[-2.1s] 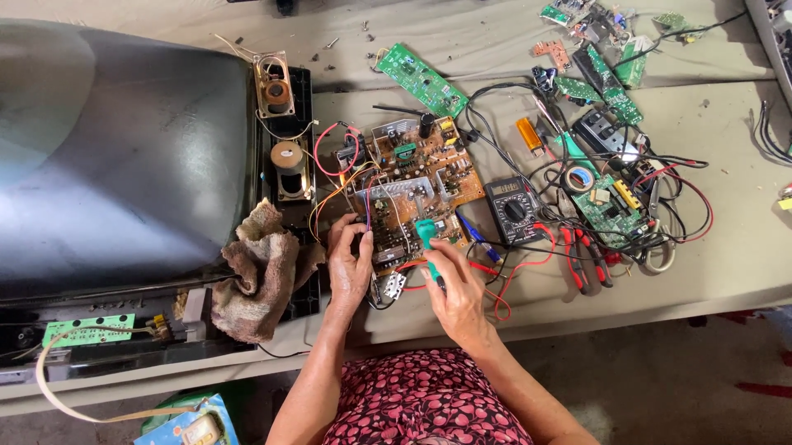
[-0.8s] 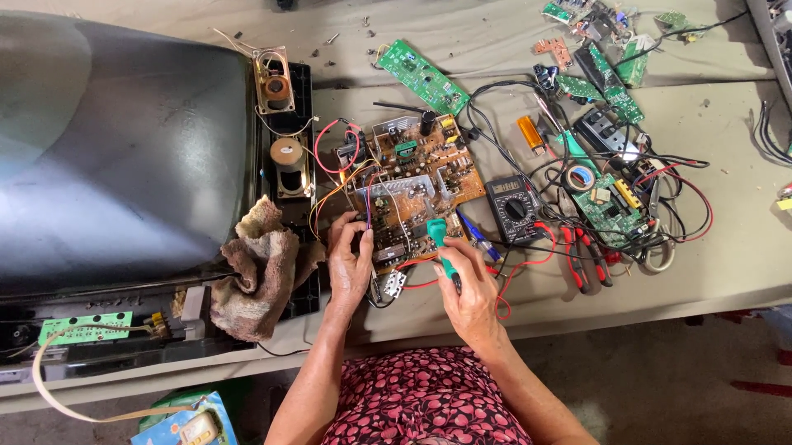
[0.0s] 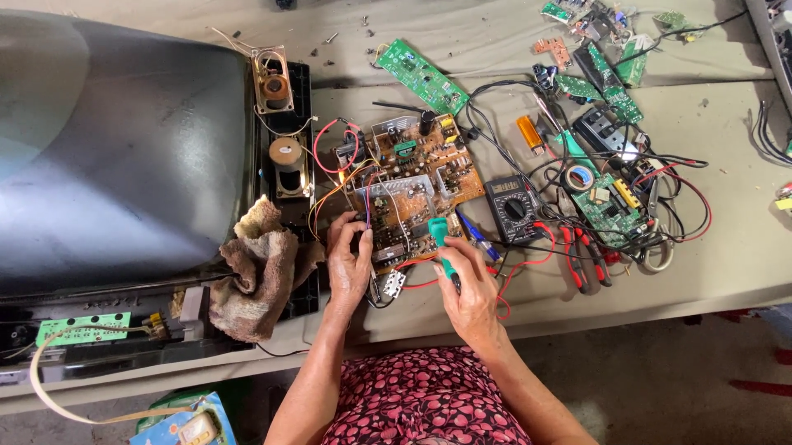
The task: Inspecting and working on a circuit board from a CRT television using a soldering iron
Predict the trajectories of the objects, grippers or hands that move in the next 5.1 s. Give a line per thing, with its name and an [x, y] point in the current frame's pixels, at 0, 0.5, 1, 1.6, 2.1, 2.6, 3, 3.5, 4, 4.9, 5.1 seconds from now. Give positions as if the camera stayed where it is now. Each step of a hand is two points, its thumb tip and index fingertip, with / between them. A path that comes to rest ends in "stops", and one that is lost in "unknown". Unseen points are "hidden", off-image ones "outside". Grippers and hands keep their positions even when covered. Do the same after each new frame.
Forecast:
green-handled soldering iron: [441, 237] [441, 236] [446, 237] [467, 224] [461, 223] [467, 225] [483, 223] [488, 220] [493, 218] [471, 226] [470, 226]
right hand: [439, 263]/[438, 252] [440, 264]/[440, 250] [453, 258]/[451, 246] [487, 240]/[486, 232] [479, 242]/[479, 230] [487, 242]/[487, 233] [509, 239]/[509, 230] [519, 233]/[515, 224] [523, 230]/[520, 222] [487, 250]/[488, 238] [486, 250]/[484, 236]

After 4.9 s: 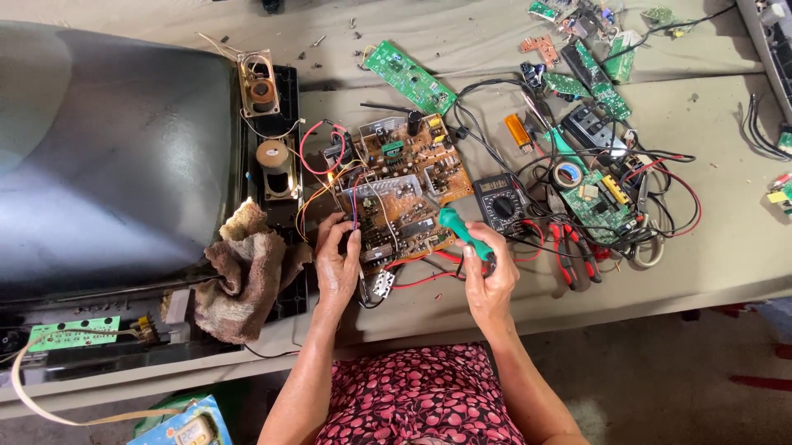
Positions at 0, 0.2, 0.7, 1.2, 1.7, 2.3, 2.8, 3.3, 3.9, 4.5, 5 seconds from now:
green-handled soldering iron: [453, 222] [451, 222] [432, 231] [432, 232] [437, 232] [453, 236] [439, 226] [436, 224] [424, 226] stops
right hand: [469, 245]/[469, 234] [467, 246]/[465, 232] [431, 260]/[431, 246] [431, 259]/[429, 245] [437, 257]/[436, 245] [469, 256]/[471, 247] [454, 243]/[453, 234] [451, 242]/[450, 233] [442, 245]/[442, 236] stops

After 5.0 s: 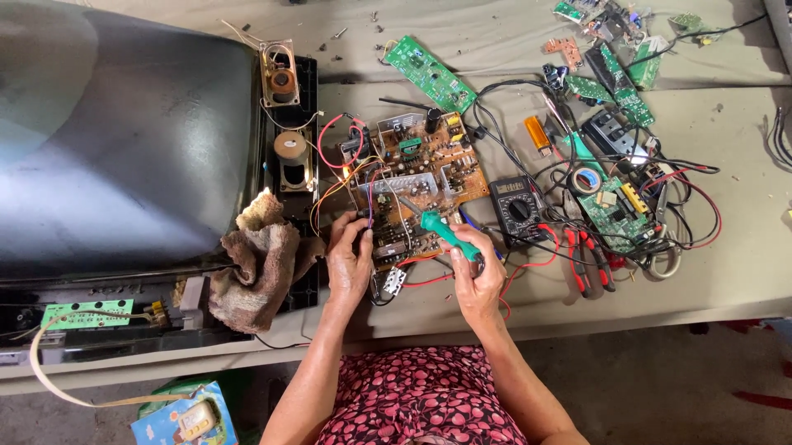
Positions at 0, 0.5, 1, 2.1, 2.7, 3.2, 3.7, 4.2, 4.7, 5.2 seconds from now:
green-handled soldering iron: [437, 225] [440, 222] [453, 217] [450, 212] [453, 214] [452, 222] [457, 227] [458, 230] [459, 232] [463, 237]
right hand: [457, 247]/[454, 236] [462, 241]/[461, 231] [492, 224]/[489, 217] [491, 221]/[486, 213] [493, 224]/[489, 217] [491, 233]/[489, 223] [496, 239]/[494, 229] [497, 241]/[496, 232] [498, 244]/[497, 235] [502, 249]/[500, 241]

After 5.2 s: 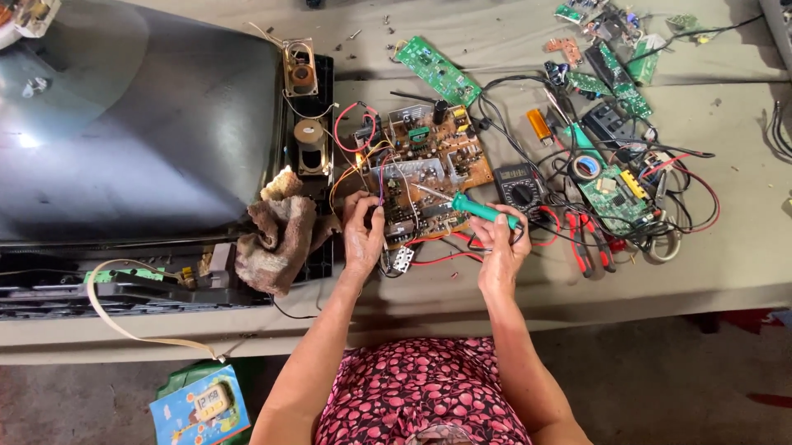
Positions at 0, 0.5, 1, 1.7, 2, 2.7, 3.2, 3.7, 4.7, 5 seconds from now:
green-handled soldering iron: [467, 205] [459, 201] [451, 200] [452, 200] [451, 200] [451, 198] [453, 197] [452, 196] [458, 191] [453, 197]
right hand: [502, 215]/[501, 208] [495, 212]/[493, 205] [486, 209]/[484, 201] [486, 208]/[485, 201] [488, 209]/[486, 202] [486, 205]/[484, 198] [489, 206]/[487, 198] [487, 206]/[485, 198] [493, 199]/[491, 190] [487, 204]/[484, 196]

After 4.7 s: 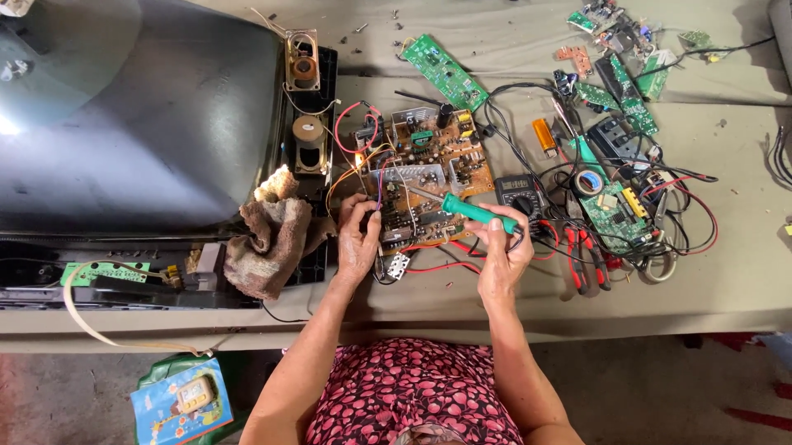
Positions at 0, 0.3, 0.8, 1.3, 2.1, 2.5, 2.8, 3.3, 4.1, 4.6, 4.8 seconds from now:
green-handled soldering iron: [459, 206] [454, 213] [447, 217] [441, 215] [451, 211] [444, 200] [440, 195] [435, 191] [440, 190] stops
right hand: [496, 218]/[493, 208] [488, 223]/[485, 213] [474, 225]/[470, 216] [471, 223]/[465, 214] [480, 219]/[476, 209] [470, 211]/[468, 201] [461, 206]/[460, 196] [454, 206]/[451, 194] [452, 203]/[448, 193] [459, 201]/[452, 192] [461, 199]/[454, 191]

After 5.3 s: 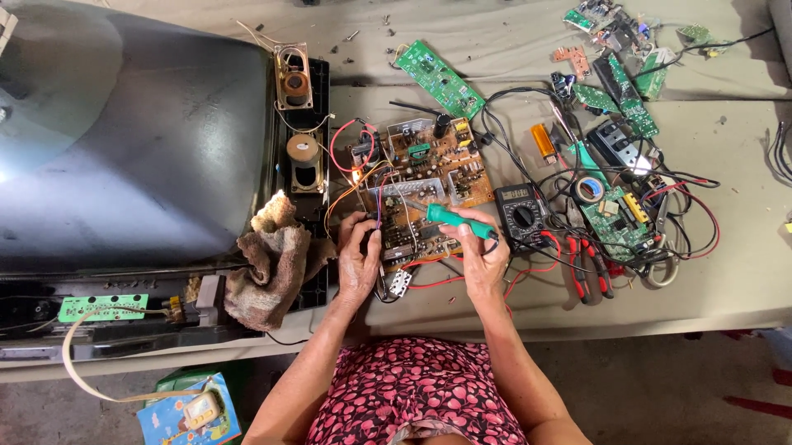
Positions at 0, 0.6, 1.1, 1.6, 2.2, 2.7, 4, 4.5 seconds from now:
right hand: [462, 225]/[457, 215] [464, 225]/[458, 216] [475, 225]/[469, 215] [470, 225]/[465, 217] [471, 226]/[466, 219] [469, 225]/[464, 217] [481, 228]/[475, 218] [483, 228]/[475, 220]

